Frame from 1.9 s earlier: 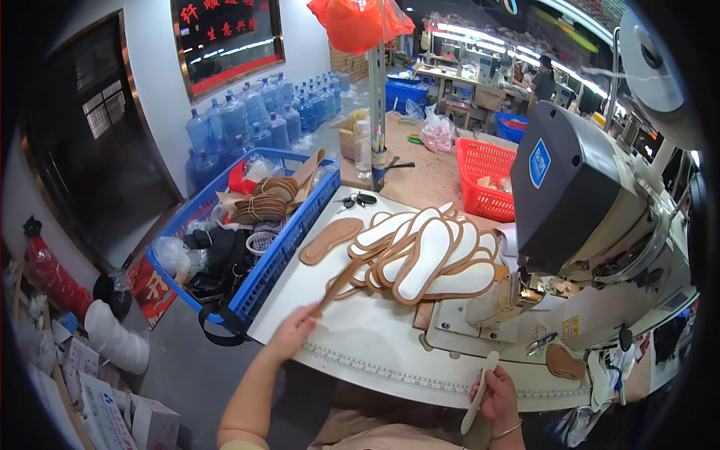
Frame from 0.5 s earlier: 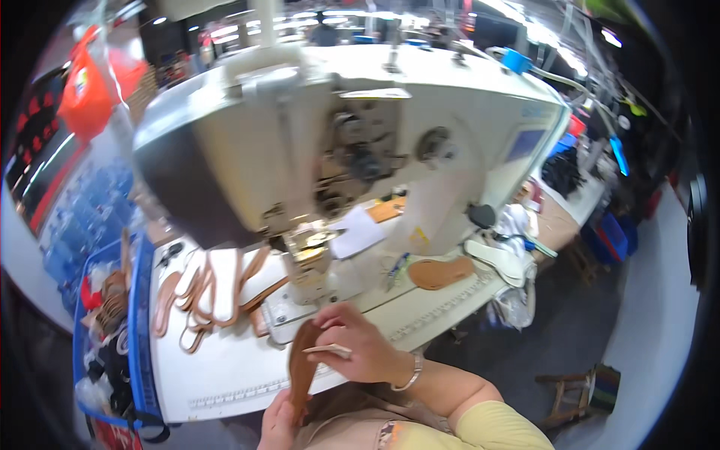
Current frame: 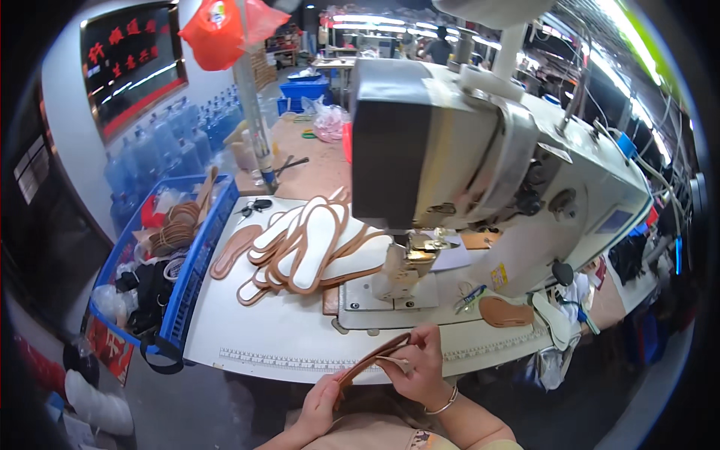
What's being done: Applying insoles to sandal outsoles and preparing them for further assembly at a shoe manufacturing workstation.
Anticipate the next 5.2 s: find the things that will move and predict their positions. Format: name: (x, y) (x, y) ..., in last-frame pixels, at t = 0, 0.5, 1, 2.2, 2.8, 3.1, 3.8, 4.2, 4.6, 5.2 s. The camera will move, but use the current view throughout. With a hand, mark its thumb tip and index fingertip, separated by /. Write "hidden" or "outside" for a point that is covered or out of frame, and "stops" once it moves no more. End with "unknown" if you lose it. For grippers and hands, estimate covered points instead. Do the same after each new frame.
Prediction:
brown sandal outsole: (374, 359) (389, 341) (399, 357) (387, 359) (387, 359) (387, 359) (387, 359) (387, 359) (365, 357) (361, 357)
brown sandal outsole: (371, 354) (271, 315) (256, 322) stops
white insole: (393, 362) (437, 354) (462, 380) (403, 394) (399, 394) (397, 393) (396, 407) (395, 398) (403, 371) (398, 367)
left hand: (333, 382)/(345, 369) (270, 354)/(242, 332) (379, 390)/(378, 359) (376, 387)/(383, 388) (378, 392)/(385, 393) (378, 390)/(383, 390) (389, 398)/(394, 395) (382, 401)/(376, 397) (357, 389)/(355, 376) (357, 391)/(357, 377)
right hand: (376, 363)/(390, 359) (432, 335)/(432, 329) (440, 362)/(442, 368) (387, 395)/(388, 395) (389, 397)/(391, 396) (388, 396)/(395, 394) (399, 399)/(399, 392) (398, 397)/(389, 383) (387, 366)/(392, 365) (377, 364)/(384, 364)

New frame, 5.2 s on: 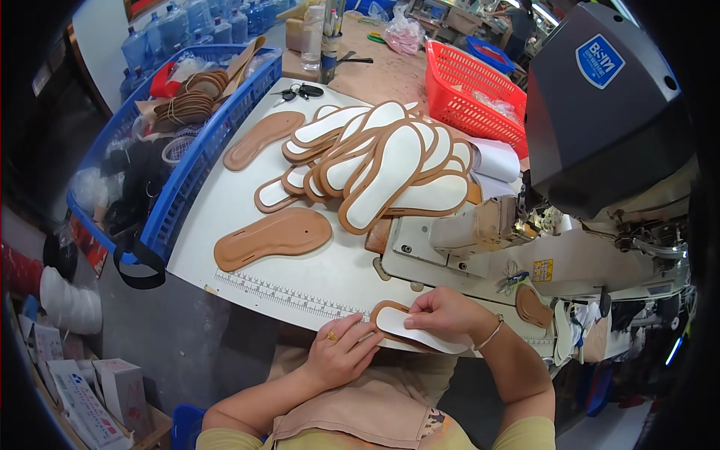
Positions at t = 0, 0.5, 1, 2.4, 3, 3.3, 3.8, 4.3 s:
brown sandal outsole: (388, 310) (391, 311) (416, 326) (406, 323) (414, 323) (387, 282) (400, 200) (400, 200)
brown sandal outsole: (273, 237) (273, 237) (273, 237) (273, 237) (273, 237) (273, 237) (274, 238) (385, 286)
white insole: (419, 330) (417, 330) (412, 327) (403, 322) (412, 322) (386, 280) (407, 202) (407, 202)
left hand: (372, 348)/(379, 335) (368, 349)/(378, 336) (363, 348)/(375, 331) (409, 364)/(442, 336) (427, 362)/(453, 320) (356, 299)/(379, 277) (312, 243)/(288, 198) (340, 281)/(343, 256)
right hand: (406, 325)/(411, 325) (413, 327)/(419, 323) (453, 330)/(455, 324) (529, 348)/(530, 351) (480, 373)/(486, 363) (465, 329)/(468, 323) (466, 324)/(469, 323) (361, 307)/(355, 290)

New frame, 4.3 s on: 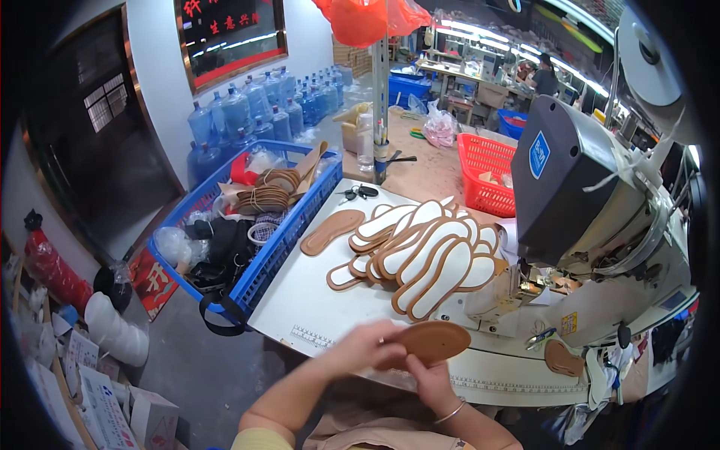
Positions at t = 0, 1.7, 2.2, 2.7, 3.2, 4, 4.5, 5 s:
brown sandal outsole: (425, 343) (523, 369) (512, 361) (427, 359) (406, 351) (449, 375) (455, 347) (458, 336)
brown sandal outsole: (332, 231) (512, 361) (490, 370) hidden hidden hidden hidden hidden
white insole: (596, 378) (610, 390) (505, 397) (485, 375) (442, 386) (447, 402) (450, 371) (456, 355)
white insole: hidden hidden hidden (418, 395) (406, 377) (433, 392) (428, 419) (432, 408)
thin rubber band: hidden hidden hidden hidden hidden (537, 328) (541, 321) (479, 356)
left hand: (391, 340)/(394, 321) (501, 369)/(508, 384) (484, 410)/(488, 395) (410, 412)/(418, 392) (392, 397)/(400, 380) (437, 421)/(450, 415) (455, 381)/(456, 369) (460, 367)/(463, 354)
right hand: (406, 361)/(403, 349) (623, 391)/(626, 382) (540, 377)/(536, 364) (515, 356)/(510, 349) (481, 351)/(478, 344) (530, 333)/(536, 330) (547, 312)/(548, 312) (482, 351)/(481, 344)

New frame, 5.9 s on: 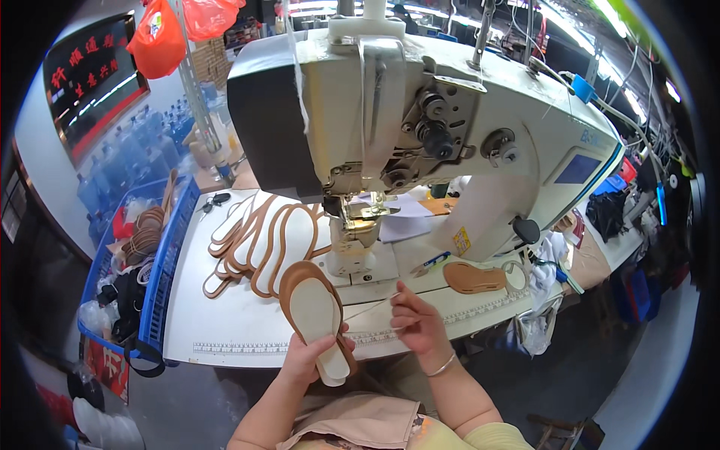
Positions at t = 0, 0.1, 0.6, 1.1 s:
brown sandal outsole: (313, 306) (317, 315) (318, 321) hidden
white insole: (319, 325) (322, 340) (325, 351) hidden
thin rubber band: (369, 308) (363, 308) (385, 353) (381, 384)
left hand: (334, 340)/(338, 320) (331, 351)/(334, 331) (328, 363)/(335, 338) (382, 396)/(381, 376)
right hand: (408, 292)/(399, 281) (418, 285)/(402, 267) (434, 320)/(443, 283) (392, 397)/(373, 362)

